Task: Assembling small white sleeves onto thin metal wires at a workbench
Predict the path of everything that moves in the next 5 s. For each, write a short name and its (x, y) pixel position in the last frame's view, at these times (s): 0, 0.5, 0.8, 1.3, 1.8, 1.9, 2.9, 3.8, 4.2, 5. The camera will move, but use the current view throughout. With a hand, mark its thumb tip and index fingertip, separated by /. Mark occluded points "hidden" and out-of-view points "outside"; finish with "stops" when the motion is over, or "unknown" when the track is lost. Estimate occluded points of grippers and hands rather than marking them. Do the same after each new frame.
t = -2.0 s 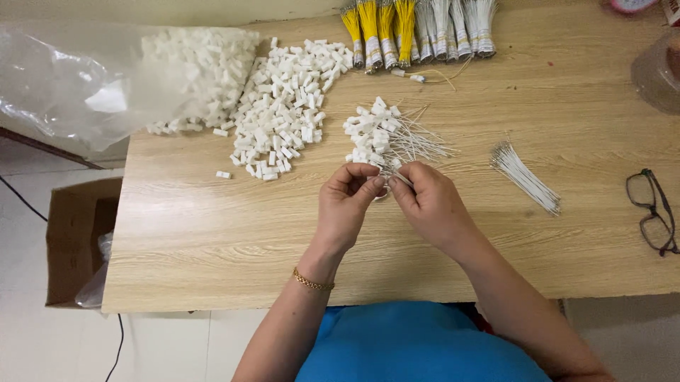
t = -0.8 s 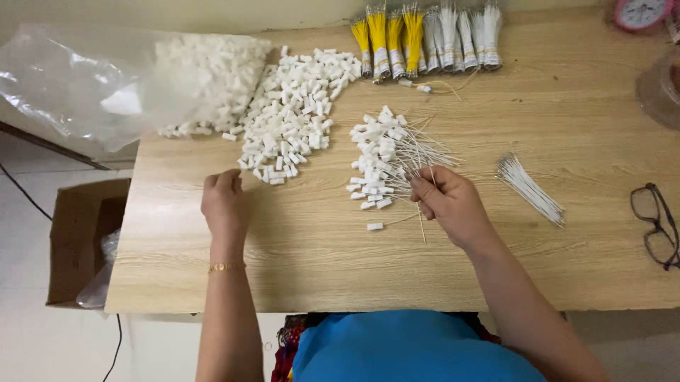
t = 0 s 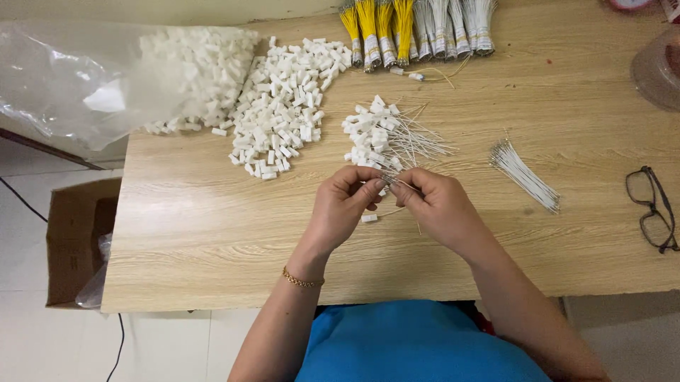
bunch of thin white wires: (404, 185) (415, 184) (418, 181) (408, 183) (407, 182) (407, 181) (435, 162) (420, 180) stops
left hand: (380, 182)/(379, 176) (383, 182)/(383, 175) (366, 173)/(368, 166) (372, 174)/(372, 166) (378, 174)/(376, 170) (377, 174)/(375, 170) (271, 129)/(248, 122) (385, 171)/(389, 165) (388, 170)/(392, 167) (366, 164)/(372, 154)
right hand: (396, 186)/(392, 190) (396, 183)/(397, 185) (401, 180)/(400, 185) (397, 189)/(396, 191) (400, 182)/(399, 182) (399, 185)/(400, 184) (427, 162)/(425, 160) (406, 176)/(405, 177) (394, 176)/(398, 172) (400, 174)/(405, 175)

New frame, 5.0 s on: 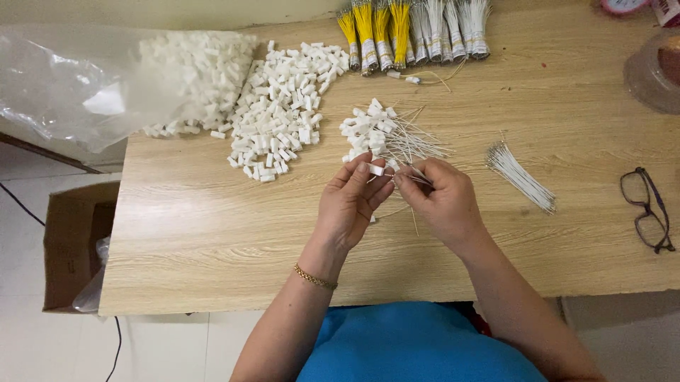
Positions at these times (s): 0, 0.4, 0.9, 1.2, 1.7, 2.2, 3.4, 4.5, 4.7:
bunch of thin white wires: (419, 178) (416, 183) (412, 179) (408, 179) (400, 176) (405, 167) (409, 183) (421, 178) (415, 185)
small white sleeve: hidden hidden hidden hidden hidden hidden (287, 179) (375, 176) (369, 172)
left hand: (364, 166)/(371, 156) (371, 167)/(375, 158) (375, 168)/(376, 161) (369, 166)/(372, 161) (373, 168)/(367, 161) (270, 178)/(268, 169) (299, 184)/(290, 177) (372, 176)/(380, 164) (364, 172)/(369, 156)

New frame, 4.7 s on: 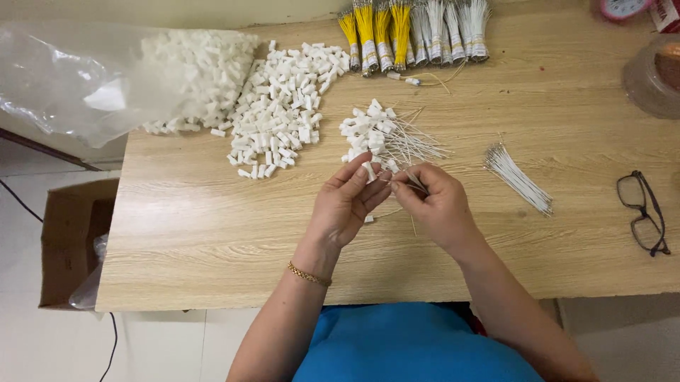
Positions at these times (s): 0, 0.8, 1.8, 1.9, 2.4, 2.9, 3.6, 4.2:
bunch of thin white wires: (414, 185) (407, 186) (394, 185) (393, 185) (393, 171) (402, 178) stops
small white sleeve: hidden hidden hidden hidden hidden (299, 177) (376, 175) (382, 180)
left hand: (364, 171)/(369, 156) (367, 167)/(369, 168) (372, 169)/(368, 172) (367, 169)/(362, 171) (272, 177)/(270, 174) (301, 180)/(303, 174) (375, 176)/(377, 174) (378, 180)/(381, 174)
right hand: (392, 186)/(394, 182) (393, 182)/(396, 180) (390, 186)/(392, 180) (387, 184)/(388, 181) (388, 175)/(390, 165) (393, 177)/(391, 180) stops

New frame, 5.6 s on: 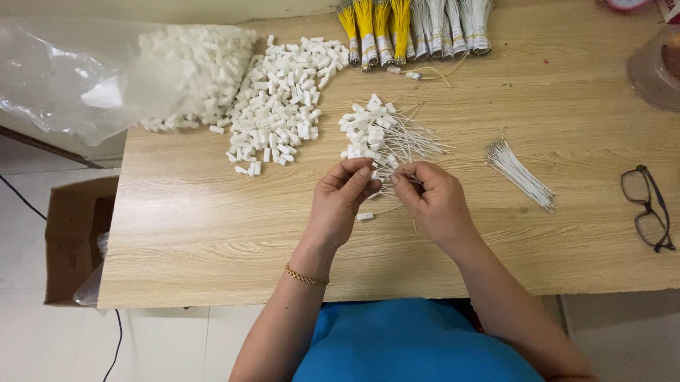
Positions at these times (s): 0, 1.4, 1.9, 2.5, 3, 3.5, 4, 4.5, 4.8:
bunch of thin white wires: (410, 180) (423, 160) (424, 166) (420, 171) (414, 177) (407, 178) (408, 179) (406, 180) (396, 176)
small white sleeve: (255, 168) (255, 168) (293, 162) (348, 153) (372, 163) (373, 166) (377, 170) stops
left hand: (366, 170)/(369, 161) (368, 176)/(365, 165) (270, 174)/(266, 174) (348, 162)/(347, 145) (368, 161)/(368, 152) (373, 164)/(370, 159) (373, 164)/(370, 162) (376, 167)/(372, 166) (377, 170)/(370, 166)
right hand: (396, 177)/(394, 179) (424, 149)/(414, 152) (421, 157)/(422, 158) (404, 167)/(402, 167) (398, 174)/(395, 179) (394, 175)/(392, 183) (393, 176)/(394, 185) (396, 175)/(395, 179) (389, 176)/(390, 181)

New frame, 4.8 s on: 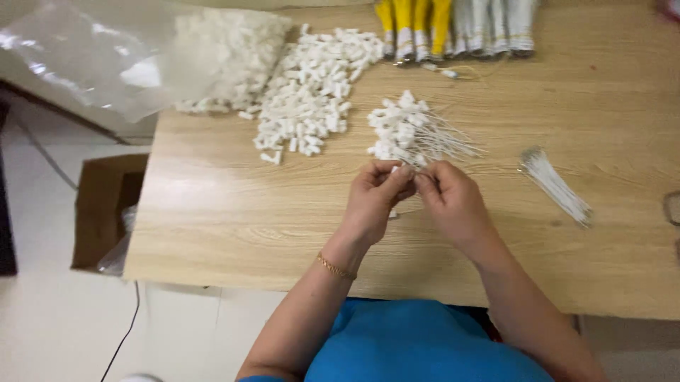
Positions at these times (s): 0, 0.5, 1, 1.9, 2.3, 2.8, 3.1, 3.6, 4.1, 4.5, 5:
small bundle of white wires: hidden hidden hidden hidden hidden hidden hidden hidden (539, 167) (557, 164) (600, 151)
small white sleeve: (277, 157) (266, 156) (377, 163) (404, 169) (405, 170) (411, 173) (412, 170) (420, 166) hidden hidden hidden
left hand: (407, 168)/(399, 164) (282, 163)/(275, 161) (377, 168)/(375, 157) (391, 166)/(396, 156) (394, 167)/(398, 158) (401, 169)/(403, 161) (401, 165)/(403, 157) (409, 165)/(408, 157) (454, 178)/(466, 163) (545, 237)/(561, 191) (561, 242)/(563, 189)
right hand: (420, 176)/(420, 181) (425, 162)/(421, 165) (417, 178)/(418, 174) (424, 180)/(426, 180) (421, 181)/(423, 182) (421, 178)/(422, 179) (426, 177)/(430, 174) (430, 175)/(430, 173) (537, 180)/(553, 173) (561, 173)/(564, 175) (595, 166)/(589, 162)

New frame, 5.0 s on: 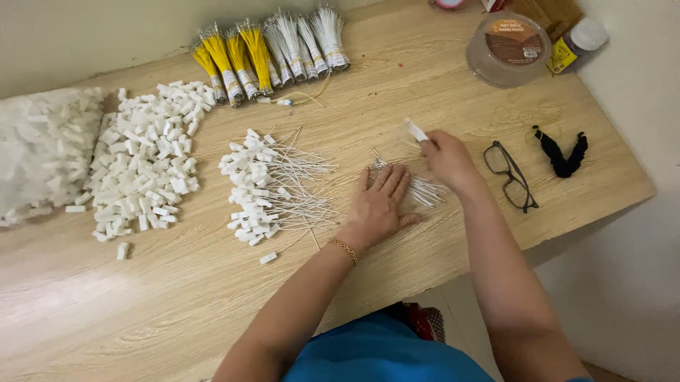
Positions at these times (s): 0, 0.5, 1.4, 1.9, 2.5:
small bundle of white wires: (421, 136) (385, 142) (267, 226) (267, 220) (272, 225)
small white sleeve: (123, 250) (123, 250) (104, 247) (235, 229) (244, 236)
left hand: (422, 223)/(409, 176) (363, 191)/(347, 151) (132, 245)/(120, 246) (229, 238)/(233, 222) (241, 237)/(247, 239)
right hand: (421, 150)/(419, 147) (395, 151)/(385, 150) (267, 237)/(269, 236) (265, 226)/(271, 239) (261, 237)/(263, 232)

